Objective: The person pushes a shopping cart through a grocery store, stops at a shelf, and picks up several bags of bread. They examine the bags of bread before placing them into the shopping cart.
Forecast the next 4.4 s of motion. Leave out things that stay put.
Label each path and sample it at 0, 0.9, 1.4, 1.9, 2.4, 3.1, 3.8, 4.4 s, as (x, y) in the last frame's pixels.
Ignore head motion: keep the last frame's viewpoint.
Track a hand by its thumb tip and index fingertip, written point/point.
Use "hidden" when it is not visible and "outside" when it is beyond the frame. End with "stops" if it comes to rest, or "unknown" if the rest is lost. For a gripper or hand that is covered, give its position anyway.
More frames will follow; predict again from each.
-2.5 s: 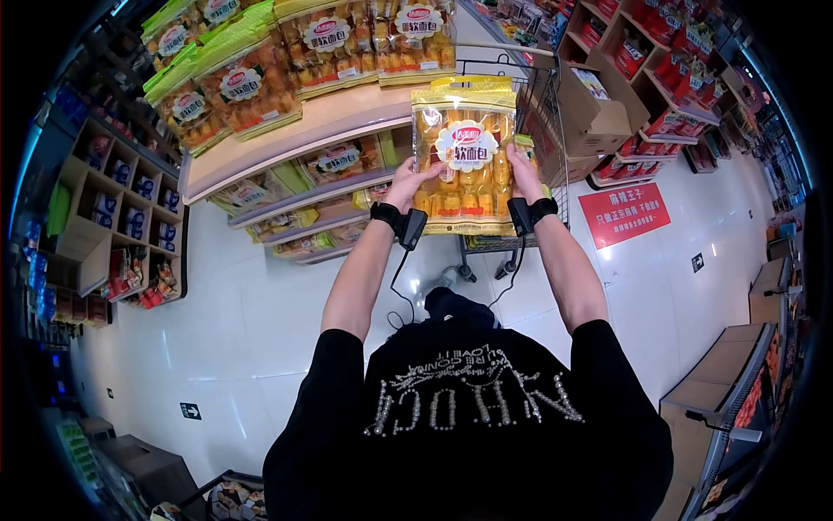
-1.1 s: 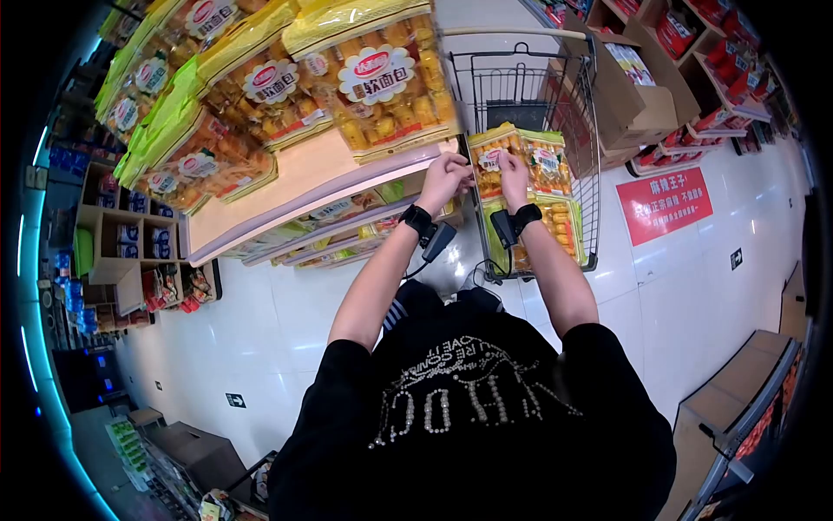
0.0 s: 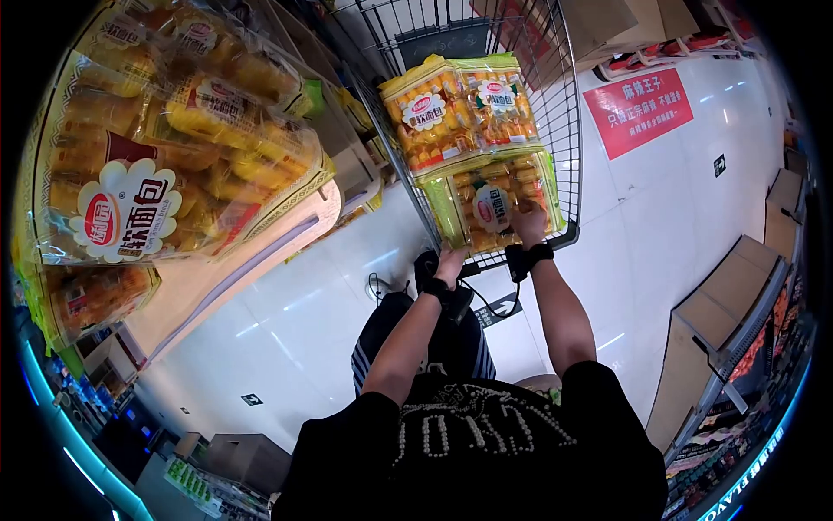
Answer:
green-edged bread bag: (495, 204) (496, 203) (492, 239) (373, 479) (308, 476) (279, 463) (246, 436) (95, 408)
left hand: (468, 243)/(458, 230) (481, 225)/(472, 220) (463, 263)/(445, 225) (358, 408)/(341, 368) (289, 414)/(266, 370) (247, 418)/(257, 400) (217, 402)/(224, 380) (104, 404)/(95, 399)
right hand: (511, 210)/(522, 201) (545, 203)/(551, 205) (540, 227)/(558, 220) (432, 412)/(450, 380) (347, 448)/(359, 426) (331, 437)/(320, 415) (276, 427)/(272, 389) (102, 392)/(74, 376)

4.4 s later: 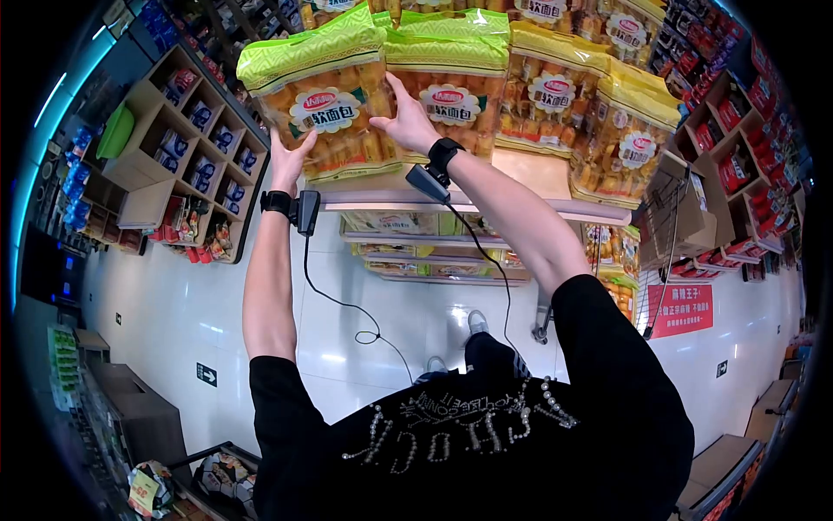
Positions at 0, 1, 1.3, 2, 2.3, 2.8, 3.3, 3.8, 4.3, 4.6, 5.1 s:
green-edged bread bag: (325, 107) (341, 114) stops
yellow-edged bread bag: (604, 233) (604, 233) (604, 233) (604, 233) (604, 233) (605, 231) (629, 265) (627, 321) (623, 334) (625, 327) (618, 323)
left hand: (315, 128)/(288, 115) (403, 187)/(402, 179) (512, 304)/(513, 292) (601, 315)/(602, 311) (605, 303)/(599, 299) (597, 306)/(589, 305) (584, 317)/(580, 316) (605, 317)/(601, 324) (598, 337)/(596, 315) (593, 331)/(597, 311) (588, 311)/(596, 310)
right hand: (373, 119)/(390, 71) (452, 183)/(448, 194) (539, 298)/(531, 304) (628, 317)/(624, 316) (629, 278)/(628, 277) (608, 259)/(611, 260) (632, 288)/(633, 284) (636, 353)/(636, 340) (614, 381)/(620, 363) (646, 350)/(637, 344) (643, 344)/(637, 334)

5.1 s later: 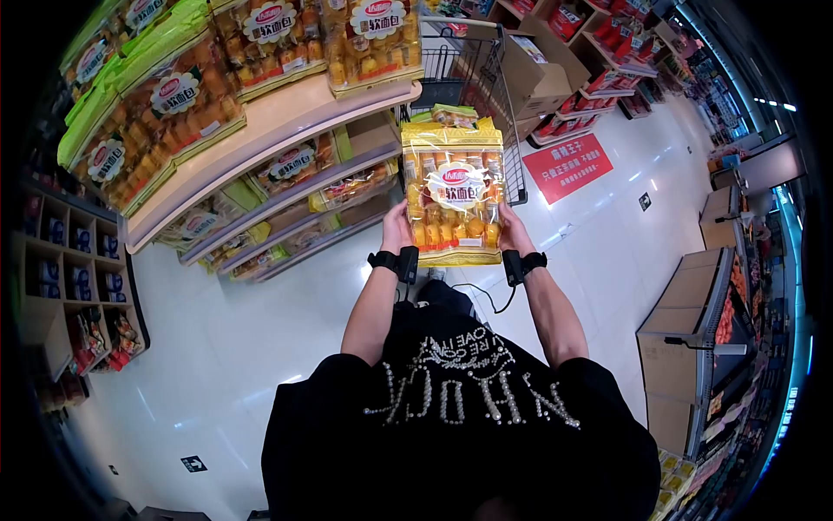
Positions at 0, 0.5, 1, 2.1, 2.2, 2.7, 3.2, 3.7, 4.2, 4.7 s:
yellow-edged bread bag: (453, 193) (452, 193) (451, 196) (275, 43) stops
right hand: (502, 200)/(491, 194) (501, 199)/(490, 194) (499, 202)/(488, 197) (326, 53)/(338, 33) (315, 41)/(326, 24) (317, 66)/(314, 54) (416, 138)/(411, 139) (483, 195)/(481, 194) (479, 155)/(475, 158) (470, 150)/(467, 152)

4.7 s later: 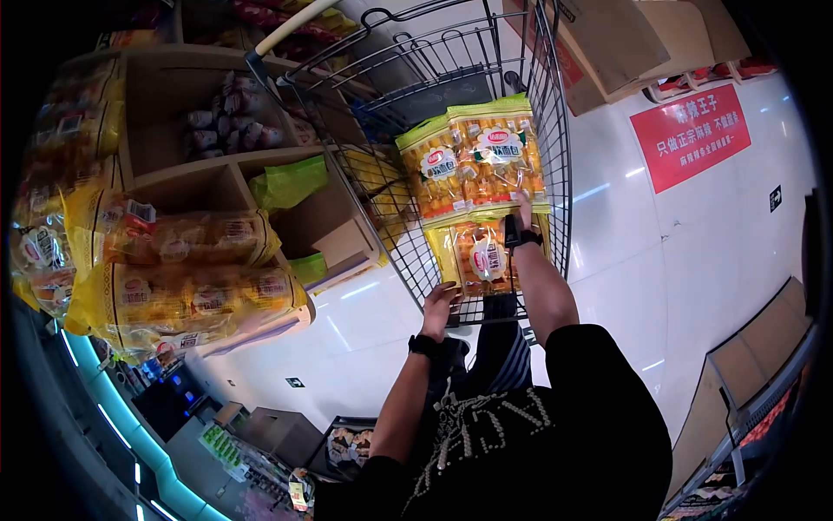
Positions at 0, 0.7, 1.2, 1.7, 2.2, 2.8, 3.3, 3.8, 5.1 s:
green-edged bread bag: (497, 154) (468, 282) (438, 374) (395, 408) (354, 413) (346, 403) (327, 415) (208, 410) (168, 372)
left hand: (453, 288)/(456, 281) (447, 286)/(456, 285) (436, 380)/(432, 350) (373, 401)/(368, 382) (311, 409)/(323, 400) unknown
right hand: (513, 187)/(509, 189) (498, 305)/(492, 295) (506, 400)/(499, 370) (450, 412)/(447, 387) (407, 413)/(405, 391) (386, 425)/(386, 400) (369, 420)/(367, 397) (234, 431)/(202, 410) (237, 377)/(235, 373)

